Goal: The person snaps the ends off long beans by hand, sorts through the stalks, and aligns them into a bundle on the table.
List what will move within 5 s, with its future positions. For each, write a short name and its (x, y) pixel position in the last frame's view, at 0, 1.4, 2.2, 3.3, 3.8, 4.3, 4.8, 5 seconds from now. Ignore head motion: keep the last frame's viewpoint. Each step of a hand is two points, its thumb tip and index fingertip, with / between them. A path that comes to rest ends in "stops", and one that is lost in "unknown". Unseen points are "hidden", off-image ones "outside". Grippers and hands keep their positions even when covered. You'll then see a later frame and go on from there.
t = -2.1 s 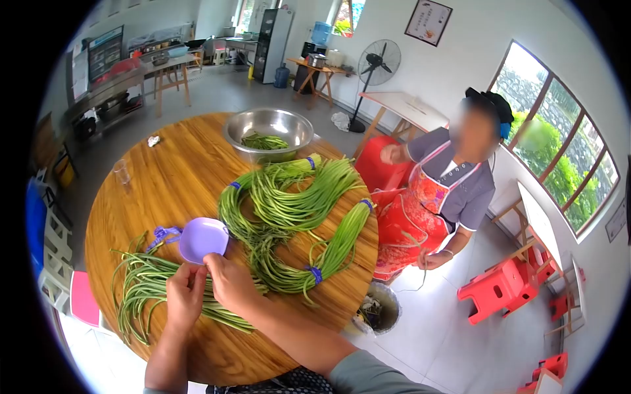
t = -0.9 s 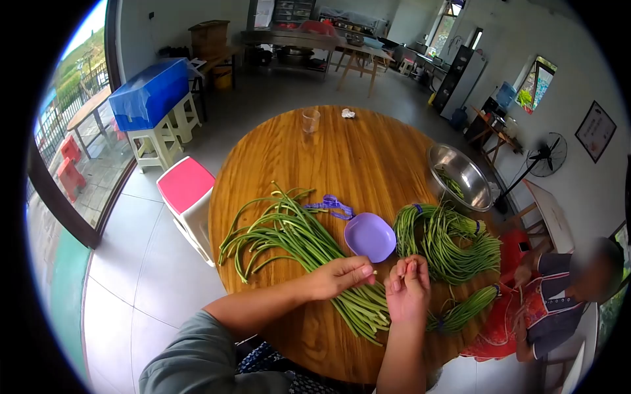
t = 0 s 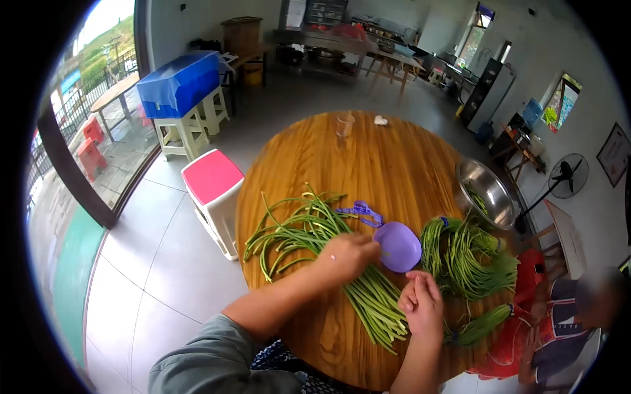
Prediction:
thin green stalk: (385, 254) (385, 281) (388, 285) (391, 281) (385, 287) (391, 274) (390, 269) (393, 283)
left hand: (368, 257)/(372, 252) (377, 285)/(380, 274) (372, 284)/(383, 280) (379, 288)/(385, 275) (370, 288)/(375, 285) (383, 277)/(379, 279) (387, 272)/(385, 268) (382, 293)/(389, 282)
right hand: (420, 277)/(411, 278) (389, 289)/(390, 288) (389, 290)/(391, 284) (395, 280)/(393, 282) (381, 296)/(384, 287) (391, 277)/(397, 266) (446, 283)/(446, 275) (404, 280)/(406, 276)

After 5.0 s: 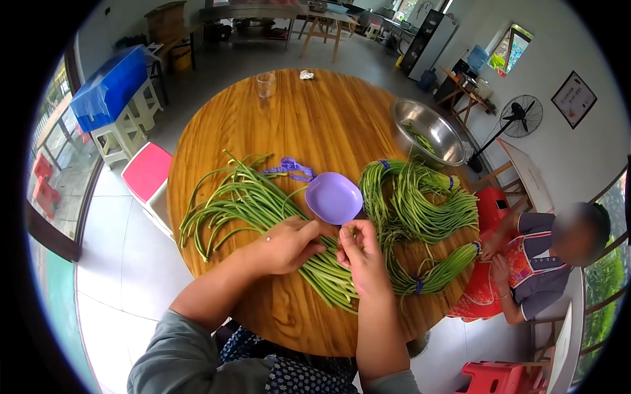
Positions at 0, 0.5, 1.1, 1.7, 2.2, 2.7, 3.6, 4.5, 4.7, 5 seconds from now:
thin green stalk: (330, 237) (321, 244) (314, 260) (312, 264) (311, 266) (296, 288) (295, 290) (286, 284) (286, 289) (285, 291)
left hand: (321, 250)/(326, 238) (304, 248)/(311, 244) (301, 250)/(301, 256) (303, 298)/(311, 289) (304, 289)/(306, 269) (281, 293)/(287, 286) (281, 297)/(281, 286) (280, 299)/(283, 281) (268, 295)/(272, 287) (269, 297)/(272, 289)
right hand: (342, 232)/(344, 228) (320, 251)/(324, 247) (317, 266)/(316, 260) (320, 236)/(327, 234) (319, 267)/(314, 269) (303, 296)/(299, 293) (302, 293)/(303, 286) (289, 283)/(290, 281) (299, 289)/(298, 284) (286, 298)/(289, 294)

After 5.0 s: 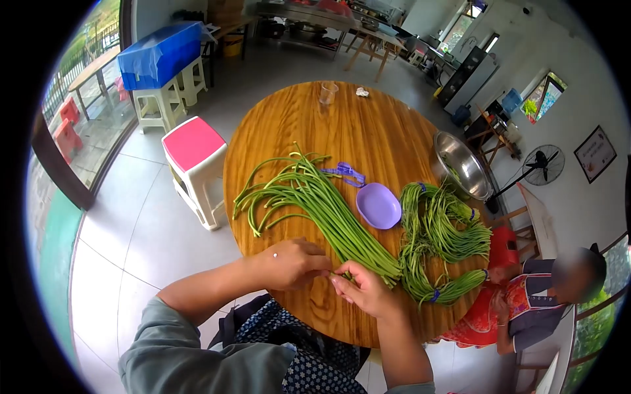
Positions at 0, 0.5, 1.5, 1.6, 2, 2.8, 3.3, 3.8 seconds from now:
small purple plastic bowl: (379, 206) (379, 206) (379, 206) (379, 206) (379, 206) (379, 206) (370, 194) (327, 132)
purple tie ribbon: (345, 173) (345, 173) (345, 173) (345, 173) (345, 173) (345, 173) (345, 173) (316, 160)
thin green stalk: (334, 274) (320, 232) (369, 223) (351, 230) (443, 252) (401, 251) (401, 263) (399, 270)
left hand: (321, 276)/(325, 269) (300, 235)/(306, 228) (205, 140)/(268, 114) (269, 165)/(337, 178) (358, 219)/(365, 185) (355, 258)/(360, 230) (348, 203)/(356, 204) (316, 147)/(317, 143)
right hand: (333, 280)/(334, 278) (349, 218)/(341, 218) (374, 226)/(367, 219) (359, 230)/(351, 226) (450, 253)/(445, 246) (403, 248)/(404, 238) (402, 260)/(403, 252) (399, 268)/(400, 260)

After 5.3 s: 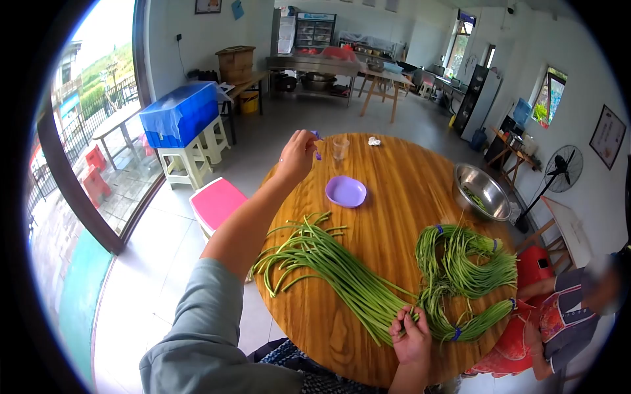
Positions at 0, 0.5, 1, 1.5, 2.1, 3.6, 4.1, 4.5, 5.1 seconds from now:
loose bunch of green stalks: (337, 268) (337, 268) (337, 268) (337, 268) (337, 268) (334, 268) (309, 269) (321, 258) (322, 261)
purple tie ribbon: (317, 143) (308, 203) (288, 180) (268, 158) (319, 183) (293, 184) stops
single green stalk with pale end: hidden hidden hidden hidden hidden hidden (376, 279) (386, 275) (381, 263)
left hand: (315, 147)/(313, 141) (301, 189)/(297, 174) (291, 194)/(291, 184) (294, 175)/(299, 156) (313, 182)/(316, 172) (346, 311)/(369, 270) (328, 300)/(332, 271) (338, 284)/(346, 251) (366, 272)/(371, 251)
right hand: (407, 316)/(408, 309) (407, 316)/(409, 308) (407, 317)/(409, 309) (408, 317)/(409, 309) (408, 317)/(409, 308) (364, 315)/(393, 284) (357, 308)/(367, 281) (390, 284)/(397, 272) (394, 268)/(397, 268)

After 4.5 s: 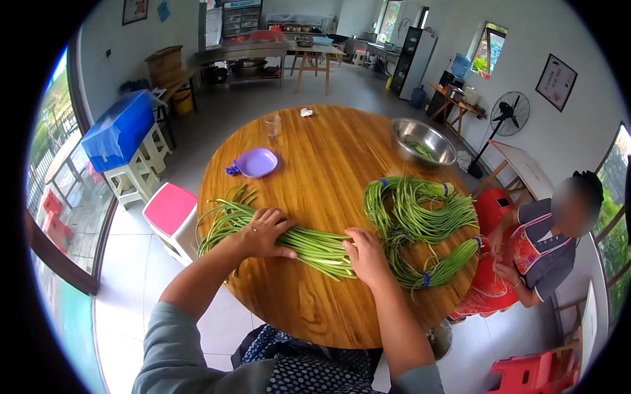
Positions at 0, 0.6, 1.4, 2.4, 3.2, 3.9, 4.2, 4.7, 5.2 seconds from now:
single green stalk with pale end: (337, 235) (329, 225) (331, 224) (342, 243) (341, 235) (346, 228) (333, 235) (335, 237) (326, 228)
left hand: (293, 255)/(293, 221) (314, 235)/(314, 213) (325, 228)/(322, 224) (331, 249)/(333, 247) (324, 237)/(328, 234) (319, 231)/(319, 226) (322, 240)/(324, 236) (329, 239)/(330, 237) (322, 227)/(322, 220)
right hand: (343, 243)/(347, 230) (343, 226)/(346, 226) (330, 225)/(332, 223) (358, 233)/(351, 235) (359, 232)/(355, 231) (370, 230)/(370, 223) (338, 239)/(342, 227) (337, 240)/(341, 242) (326, 231)/(330, 233)

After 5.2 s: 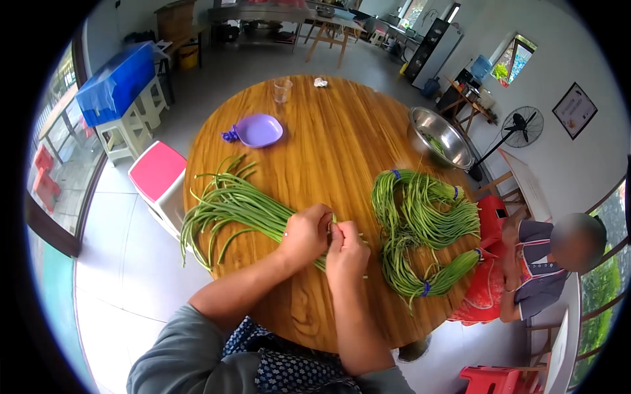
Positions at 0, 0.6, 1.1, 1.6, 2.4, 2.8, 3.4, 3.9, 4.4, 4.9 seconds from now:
single green stalk with pale end: (333, 221) (343, 229) (360, 237) (363, 238) (356, 231) (346, 231) (344, 236) (339, 225) (352, 221) (472, 335)
left hand: (329, 220)/(331, 212) (333, 235)/(337, 228) (335, 232)/(338, 226) (336, 232)/(338, 227) (333, 228)/(335, 222) (333, 228)/(336, 223) (326, 237)/(332, 232) (324, 225)/(327, 222) (316, 187)/(315, 186) (321, 218)/(326, 211)
right hand: (334, 225)/(337, 228) (348, 235)/(351, 216) (258, 339)/(221, 286) (511, 253)/(499, 215) (388, 226)/(387, 216) (353, 239)/(355, 232) (349, 242)/(353, 237) (345, 228)/(349, 224) (352, 228)/(352, 225) (486, 341)/(492, 340)

